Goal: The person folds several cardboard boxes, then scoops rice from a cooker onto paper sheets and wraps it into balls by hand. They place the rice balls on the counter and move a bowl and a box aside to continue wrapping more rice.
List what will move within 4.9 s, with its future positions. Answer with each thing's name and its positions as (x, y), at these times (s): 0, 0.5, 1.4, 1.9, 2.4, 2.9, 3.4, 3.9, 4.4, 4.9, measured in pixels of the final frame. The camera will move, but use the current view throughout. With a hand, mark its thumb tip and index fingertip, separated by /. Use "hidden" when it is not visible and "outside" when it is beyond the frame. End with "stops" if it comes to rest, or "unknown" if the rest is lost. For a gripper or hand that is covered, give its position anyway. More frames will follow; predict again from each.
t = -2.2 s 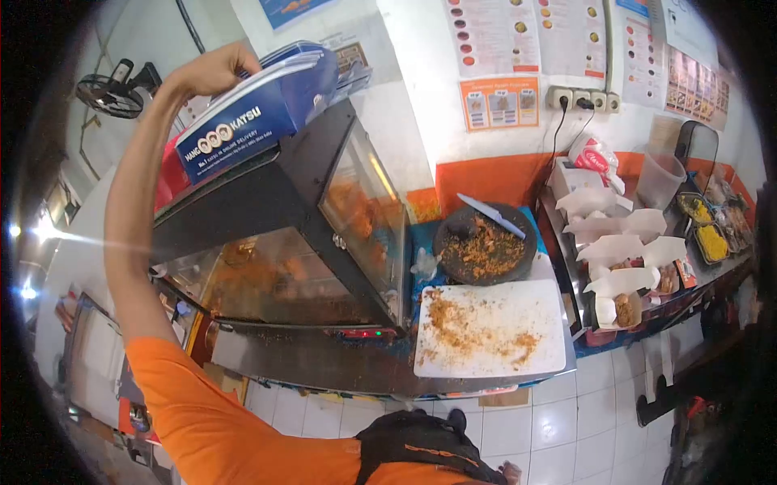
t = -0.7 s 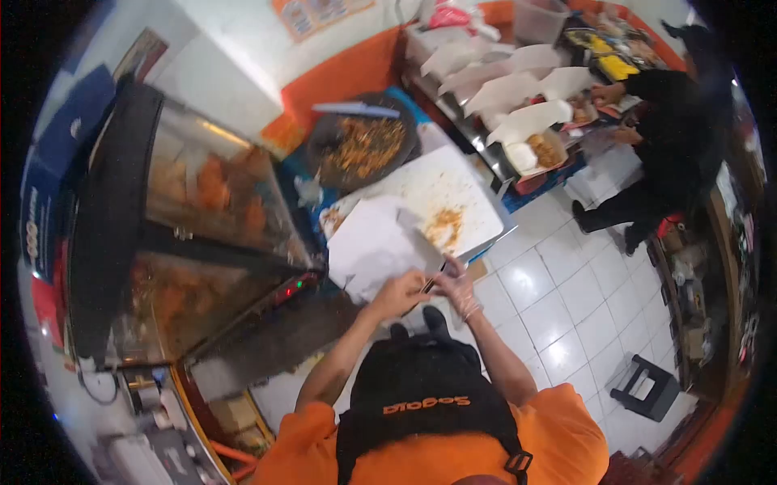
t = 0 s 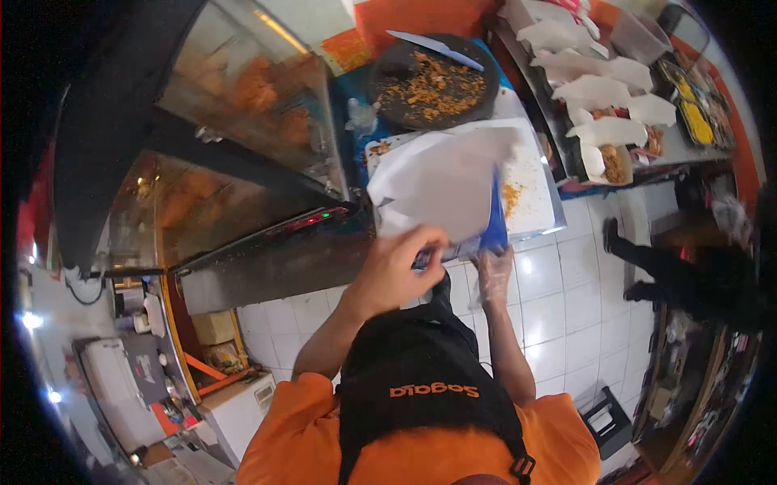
blue and white cardboard box: (452, 194) (320, 372) (242, 408) (217, 384) (218, 378) (245, 353) (298, 269) (285, 254) stops
blue and white cardboard box: hidden (432, 200) (432, 200) (432, 200) (432, 200) (432, 200) (432, 200) (428, 196) (435, 194) (371, 327)
left hand: (435, 256)/(441, 246) (311, 428)/(323, 397) (252, 428)/(258, 421) (208, 402)/(211, 384) (208, 393)/(212, 389) (238, 362)/(245, 357) (282, 294)/(285, 290) (448, 264)/(457, 237) (455, 248)/(452, 240) (294, 357)/(308, 359)
right hand: (485, 248)/(505, 235) (324, 363)/(317, 344) (249, 436)/(230, 424) (241, 416)/(221, 412) (245, 417)/(231, 411) (247, 377)/(215, 364) (469, 306)/(495, 296) (468, 259)/(475, 251) (464, 250)/(477, 245) (411, 349)/(436, 315)

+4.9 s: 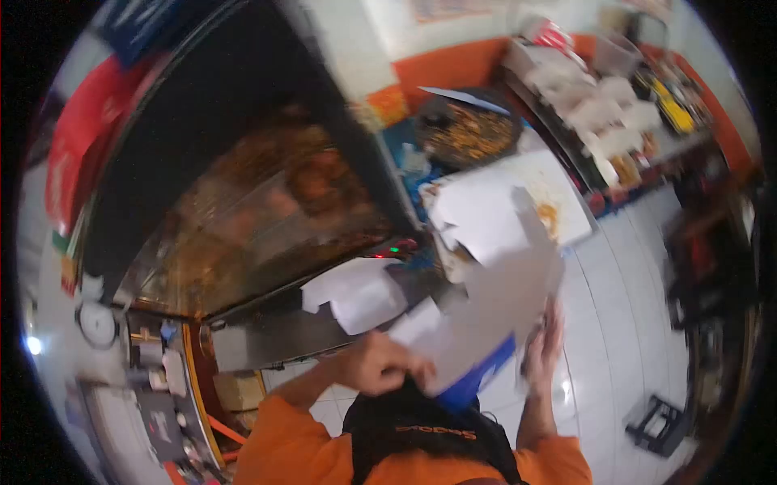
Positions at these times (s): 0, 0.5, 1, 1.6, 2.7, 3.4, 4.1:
blue and white cardboard box: (486, 321) (326, 424) (245, 432) (229, 420) (256, 377) (278, 318) (278, 318)
left hand: (404, 372)/(426, 367) (301, 457)/(322, 444) (243, 467)/(258, 456) (222, 449)/(219, 435) (265, 418)/(266, 411) (319, 350)/(330, 344) (514, 259)/(513, 252)
right hand: (530, 328)/(539, 298) (313, 412)/(308, 389) (246, 458)/(236, 448) (220, 434)/(201, 405) (243, 434)/(218, 399) (383, 341)/(387, 333) (532, 299)/(522, 297)

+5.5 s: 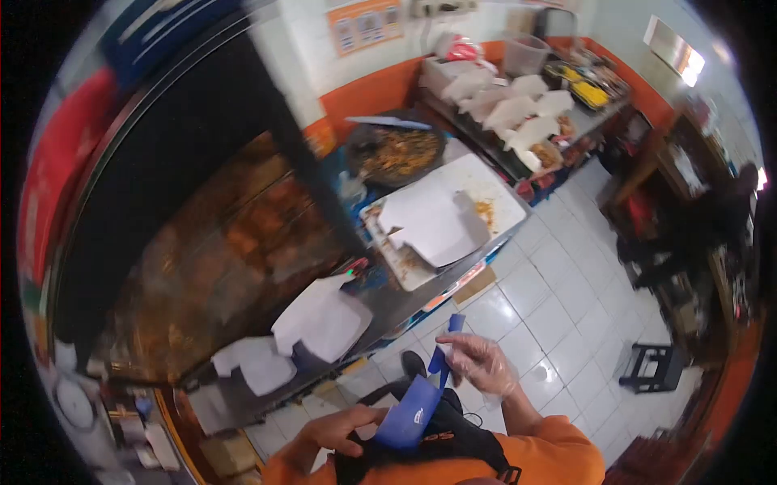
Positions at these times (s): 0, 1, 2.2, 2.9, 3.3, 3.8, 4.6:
blue and white cardboard box: (410, 406) outside (232, 456) (217, 392) hidden hidden (227, 382)
blue and white cardboard box: (435, 223) (435, 223) (435, 223) (435, 223) (435, 223) (453, 230) (361, 413)
left hand: (376, 450)/(393, 428) outside (227, 478)/(226, 474) (232, 410)/(234, 403) (465, 267)/(464, 246) (459, 238)/(460, 233) (394, 457)/(398, 430)
right hand: (451, 359)/(441, 342) outside outside/(209, 480) (372, 364)/(374, 361) (488, 283)/(480, 283) (465, 252)/(471, 260) (388, 414)/(364, 406)

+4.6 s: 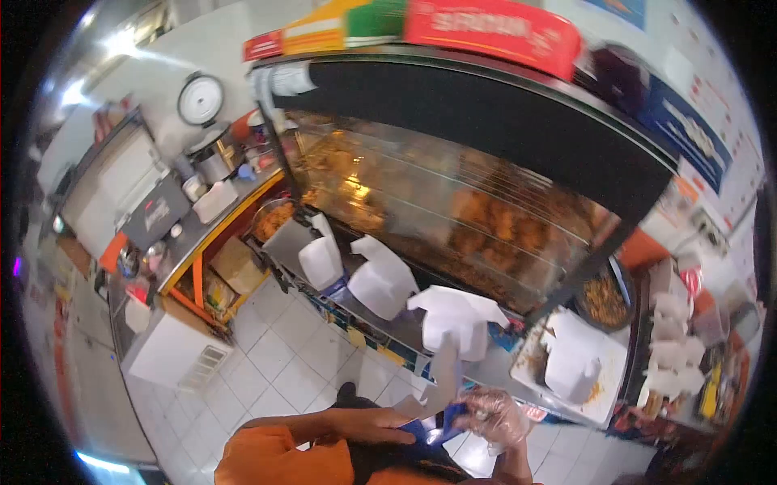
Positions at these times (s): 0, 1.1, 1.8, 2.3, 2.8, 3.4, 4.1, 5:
blue and white cardboard box: (437, 400) (228, 302) (213, 285) (247, 246) (300, 230) (309, 238) stops
blue and white cardboard box: (573, 359) (573, 359) (573, 359) (573, 359) (573, 359) (573, 359) (577, 434) (474, 435)
left hand: (412, 445)/(428, 434) (190, 299)/(208, 287) (199, 291)/(207, 287) (237, 280)/(240, 276) (277, 242)/(278, 244) (325, 281)/(337, 280) (545, 461)/(550, 451) (456, 468)/(466, 459)
right hand: (454, 420)/(451, 400) (227, 312)/(232, 275) (224, 320)/(213, 311) (252, 308)/(262, 287) (339, 288)/(331, 299) (534, 403)/(528, 403) (536, 478)/(554, 467) (469, 463)/(473, 443)

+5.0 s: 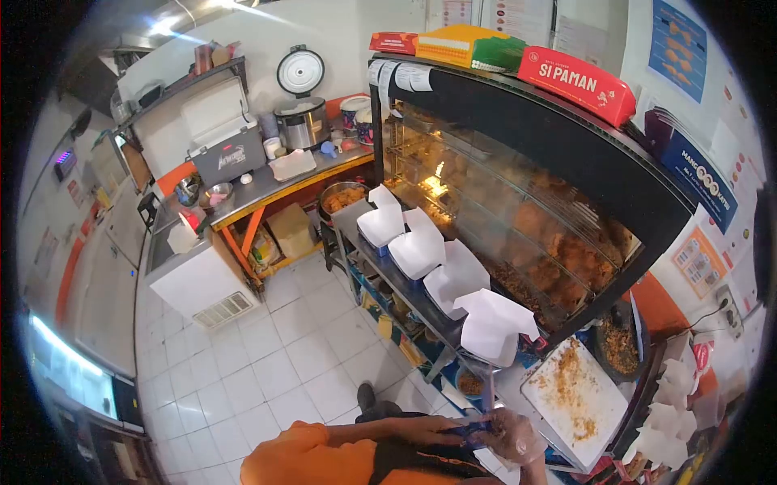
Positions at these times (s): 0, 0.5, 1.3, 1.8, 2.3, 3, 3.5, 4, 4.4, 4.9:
blue and white cardboard box: (480, 424) (481, 426) (523, 377) (534, 415) (566, 418) (540, 359) (540, 359) hidden hidden hidden
left hand: (461, 442)/(468, 440) (475, 435)/(480, 434) (503, 369)/(516, 368) (539, 401)/(542, 407) (543, 445)/(539, 445) (374, 376)/(384, 369) (285, 290)/(294, 276) (252, 210)/(240, 198) (244, 191)/(246, 192) (267, 154)/(269, 153)
right hand: (475, 438)/(484, 419) (480, 442)/(482, 412) (498, 428)/(506, 418) (516, 447)/(520, 431) (538, 437)/(582, 438) (508, 392)/(499, 393) (332, 258)/(338, 265) (256, 208)/(257, 209) (259, 163)/(255, 164) (276, 147)/(278, 146)

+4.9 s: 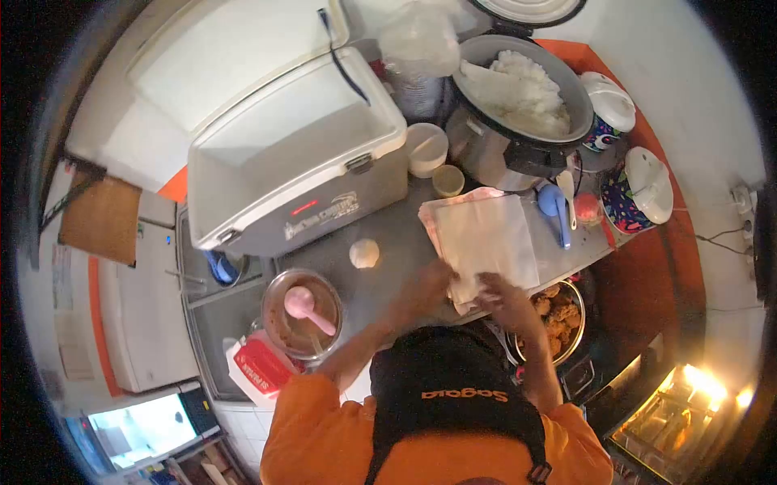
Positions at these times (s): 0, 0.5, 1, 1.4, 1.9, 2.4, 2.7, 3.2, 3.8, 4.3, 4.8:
blue plastic rice scoop: (554, 207) (571, 201) (495, 93) (486, 122) (529, 86) (477, 242) (452, 261) (520, 216) (526, 211) stops
paper wrapping sheet: (484, 242) (484, 242) (484, 242) (484, 242) (484, 242) (484, 242) (484, 242) (484, 242) (452, 254) (447, 240) (447, 238)
portion of white rice: hidden hidden hidden hidden (510, 80) (488, 158) (474, 201) (453, 258) (453, 258) hidden hidden
left hand: (450, 287)/(452, 273) (439, 206)/(433, 180) (481, 100)/(451, 91) (469, 95)/(446, 92) (458, 178)/(433, 166) (428, 261)/(404, 246) (456, 290)/(427, 256) (448, 312)/(433, 280) (441, 297)/(441, 287) (432, 267)/(431, 264) (428, 257)/(425, 253)
right hand: (488, 293)/(489, 275) (578, 221)/(581, 216) (526, 104)/(528, 96) (517, 136)/(527, 137) (545, 103)/(551, 118) (497, 252)/(502, 251) (457, 269)/(473, 260) (521, 232)/(534, 226) (481, 279)/(477, 271) (472, 261)/(475, 253) (471, 248)/(472, 246)

